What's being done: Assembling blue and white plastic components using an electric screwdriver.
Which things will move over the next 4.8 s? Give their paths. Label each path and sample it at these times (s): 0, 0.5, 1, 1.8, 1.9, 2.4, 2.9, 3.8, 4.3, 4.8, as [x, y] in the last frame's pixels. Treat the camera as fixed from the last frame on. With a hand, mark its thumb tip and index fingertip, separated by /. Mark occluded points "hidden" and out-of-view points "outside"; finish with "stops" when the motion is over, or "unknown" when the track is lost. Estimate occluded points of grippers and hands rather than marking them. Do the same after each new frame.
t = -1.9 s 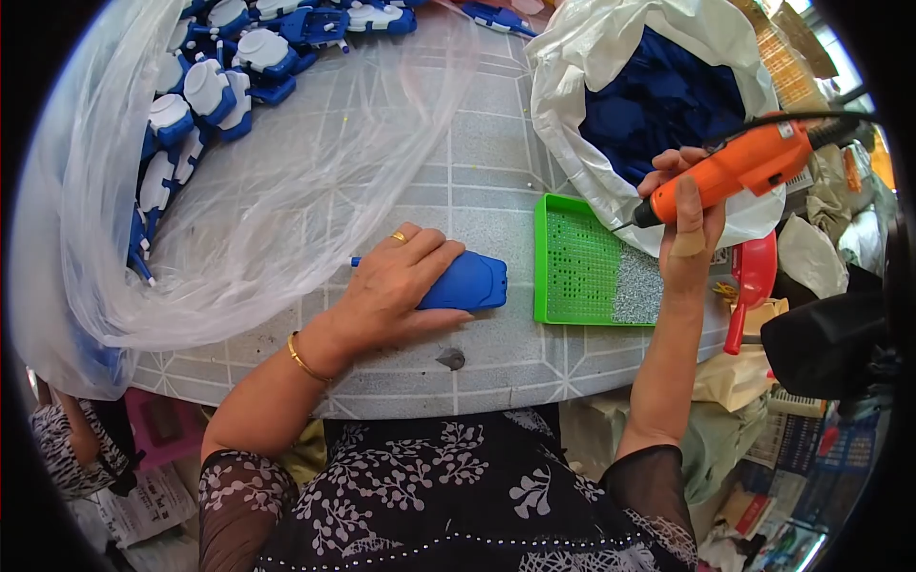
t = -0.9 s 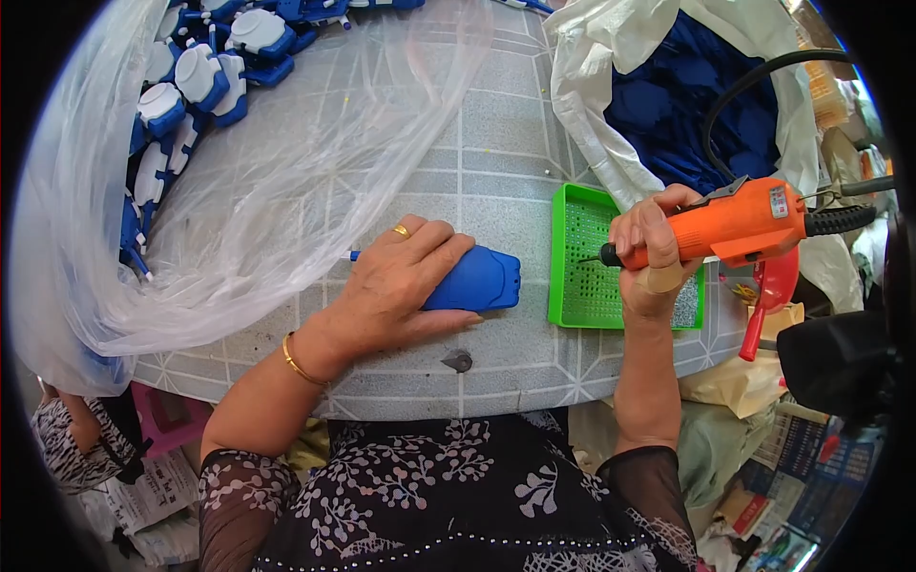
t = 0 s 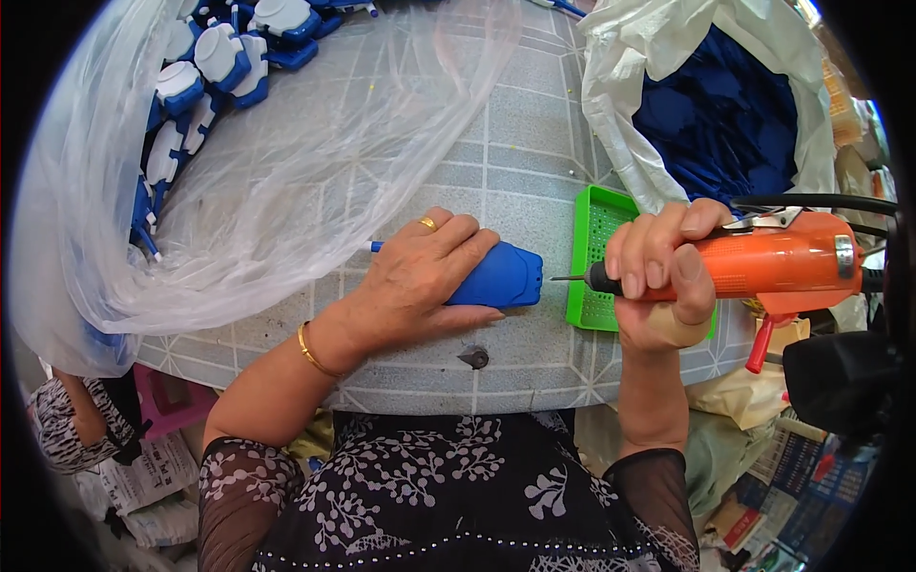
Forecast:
orange electric screwdriver: [744, 263] [714, 256] [704, 247] [796, 230] stops
blue and white toy walkie-talkie: [479, 273] [479, 271] [478, 269] [220, 452] [226, 442] hidden hidden hidden hidden hidden
blue and white toy walkie-talkie: [222, 56] [222, 56] [222, 56] [222, 56] [222, 56] [241, 54] [356, 49] [458, 213] [482, 217] [479, 202]
blue plastic battery cover: hidden hidden hidden hidden hidden hidden hidden hidden [573, 206] [485, 208]
right hand: [681, 255]/[696, 220] [644, 250]/[663, 219] [602, 240]/[626, 236] [638, 254]/[650, 246] [531, 209]/[541, 193] [242, 93]/[233, 42] [409, 19]/[352, 42] [631, 117]/[643, 83] [587, 160]/[553, 140] [475, 224]/[514, 160]

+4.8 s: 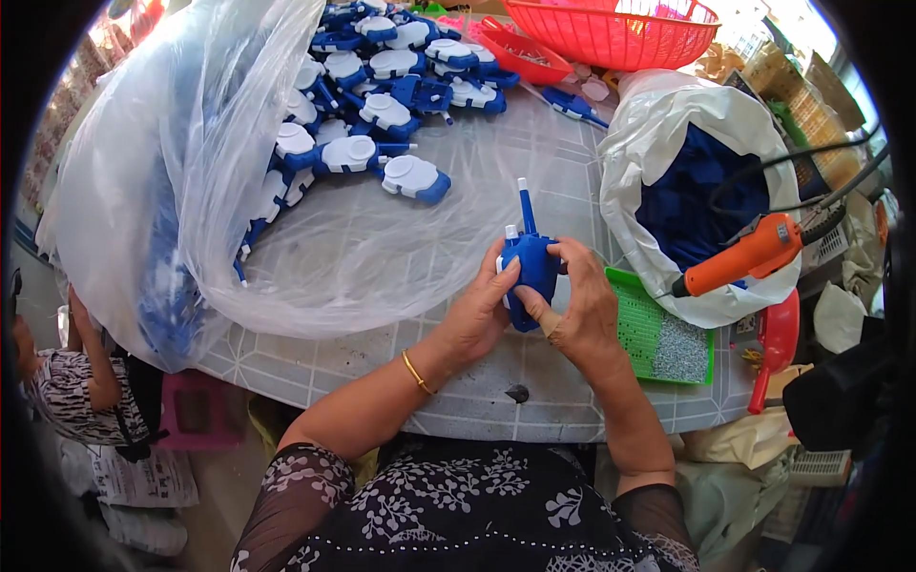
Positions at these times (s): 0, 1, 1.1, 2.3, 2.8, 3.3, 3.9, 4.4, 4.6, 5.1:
orange electric screwdriver: [741, 257] [741, 257] [741, 257] [741, 257] [746, 273] [714, 294] [711, 295] [700, 287] [681, 287] [672, 286]
blue and white toy walkie-talkie: [530, 276] [514, 260] [516, 260] [534, 319] stops
blue plastic battery cover: [534, 280] [526, 280] [527, 280] [552, 323] stops
left hand: [512, 258]/[510, 235] [505, 261]/[500, 231] [505, 262]/[501, 231] [538, 354]/[551, 300] stops
right hand: [526, 291]/[554, 248] [531, 315]/[538, 265] [530, 315]/[537, 265] [719, 275]/[737, 256] [700, 268]/[709, 258] [669, 279]/[677, 286] [670, 283]/[677, 287] [670, 276]/[675, 274] [647, 281]/[654, 276] [646, 284]/[657, 273]

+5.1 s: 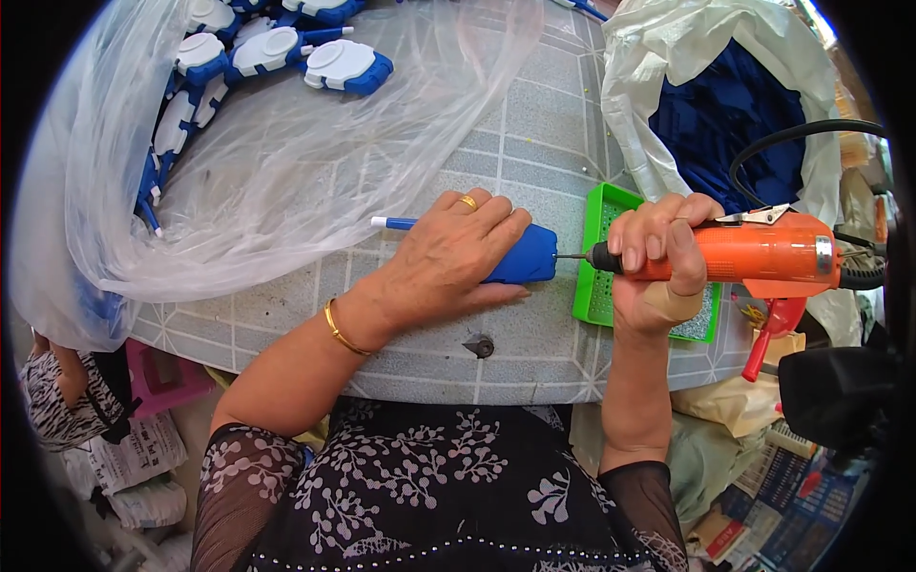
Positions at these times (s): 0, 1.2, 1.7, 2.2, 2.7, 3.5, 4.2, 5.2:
orange electric screwdriver: [733, 249] [792, 268] [807, 260] stops
blue and white toy walkie-talkie: [495, 249] [485, 239] [238, 439] hidden hidden hidden hidden hidden
blue and white toy walkie-talkie: [348, 67] [348, 67] [348, 67] [378, 87] [487, 257] [475, 268] [468, 270] [482, 262]
blue plastic battery cover: [527, 253] [523, 245] [258, 434] hidden hidden hidden hidden hidden
blue plastic battery cover: hidden hidden hidden hidden hidden [607, 160] [489, 230] [516, 260]
left hand: [515, 291]/[527, 225] [513, 284]/[528, 218] [270, 457]/[251, 413] [279, 432]/[250, 378] [476, 294]/[495, 212] [488, 290]/[487, 179] [442, 226]/[455, 163] [480, 305]/[500, 227]
right hand: [675, 225]/[688, 210] [740, 219]/[744, 208] [435, 127]/[449, 105] [388, 70]/[400, 95] [621, 118]/[620, 114] [616, 177]/[631, 142] [497, 280]/[504, 211] [522, 299]/[523, 239]

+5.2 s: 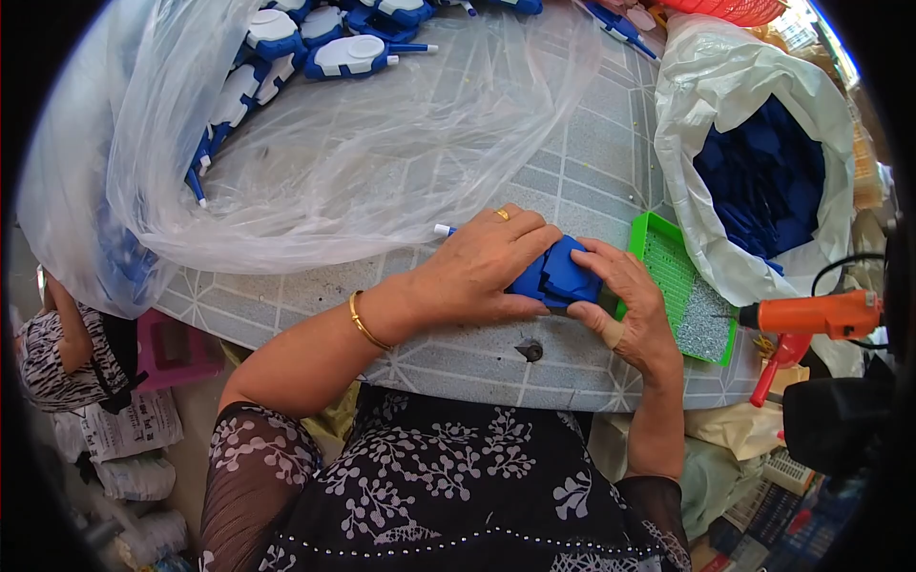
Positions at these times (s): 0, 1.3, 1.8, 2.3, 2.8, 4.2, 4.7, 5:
orange electric screwdriver: [816, 315] [816, 315] [816, 315] [816, 315] [816, 315] [780, 287] [793, 305] [769, 286]
right hand: [572, 309]/[580, 253] [577, 313]/[571, 265] [588, 314]/[574, 266] [579, 310]/[569, 264] [764, 293]/[793, 290] [738, 259]/[746, 261] [780, 279]/[781, 278] [736, 269]/[742, 256]

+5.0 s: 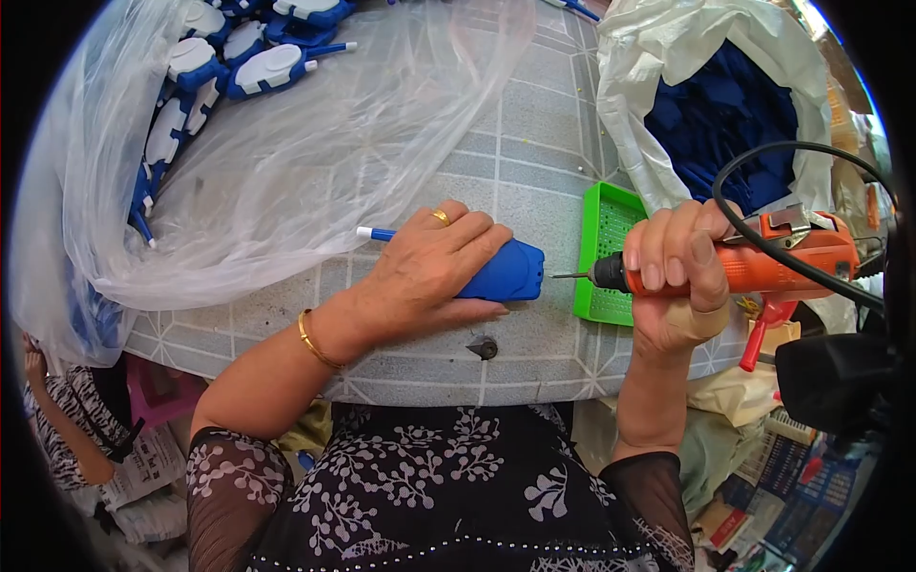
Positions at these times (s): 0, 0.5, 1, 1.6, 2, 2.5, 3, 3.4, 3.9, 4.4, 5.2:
orange electric screwdriver: [741, 260] [720, 251] [705, 258] [797, 292] [865, 296] stops
blue and white toy walkie-talkie: [482, 265] [483, 265] [482, 267] [486, 260] [256, 458] hidden hidden hidden hidden hidden hidden
blue and white toy walkie-talkie: [266, 70] [266, 70] [266, 70] [266, 70] [266, 70] [278, 75] [303, 182] [492, 224] [506, 249] [505, 254] [494, 274]
blue plastic battery cover: [515, 272] [515, 270] [513, 273] [518, 268] [295, 463] hidden hidden hidden hidden hidden hidden
left hand: [492, 312]/[509, 236] [492, 310]/[509, 236] [492, 312]/[512, 238] [503, 300]/[521, 233] [290, 495]/[271, 413] [266, 422]/[247, 394] [370, 205]/[322, 108] [459, 218]/[449, 231] [490, 282]/[505, 211] [492, 289]/[504, 217] [515, 309]/[511, 225]
right hand: [699, 240]/[705, 223] [680, 234]/[686, 220] [649, 234]/[665, 244] [688, 248]/[703, 228] [613, 248]/[624, 256] [359, 66]/[364, 61] [332, 97]/[363, 86] [478, 279]/[512, 178] [648, 151]/[653, 128] [661, 149]/[660, 137] [644, 176]/[633, 152]

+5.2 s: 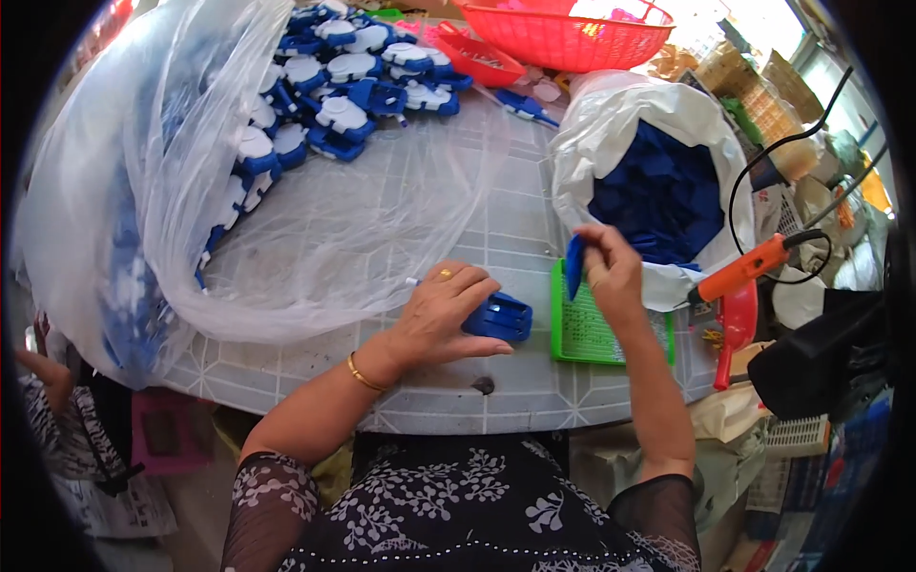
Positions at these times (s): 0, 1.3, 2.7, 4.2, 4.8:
orange electric screwdriver: [741, 269] [741, 269] [741, 269] [671, 272] [652, 276]
blue plastic battery cover: [574, 266] [510, 312] stops
left hand: [504, 348]/[496, 290] [489, 346]/[494, 288] stops
right hand: [589, 247]/[579, 231] [519, 342]/[521, 299] [526, 340]/[511, 302] [643, 281]/[655, 263] [628, 279]/[639, 275]

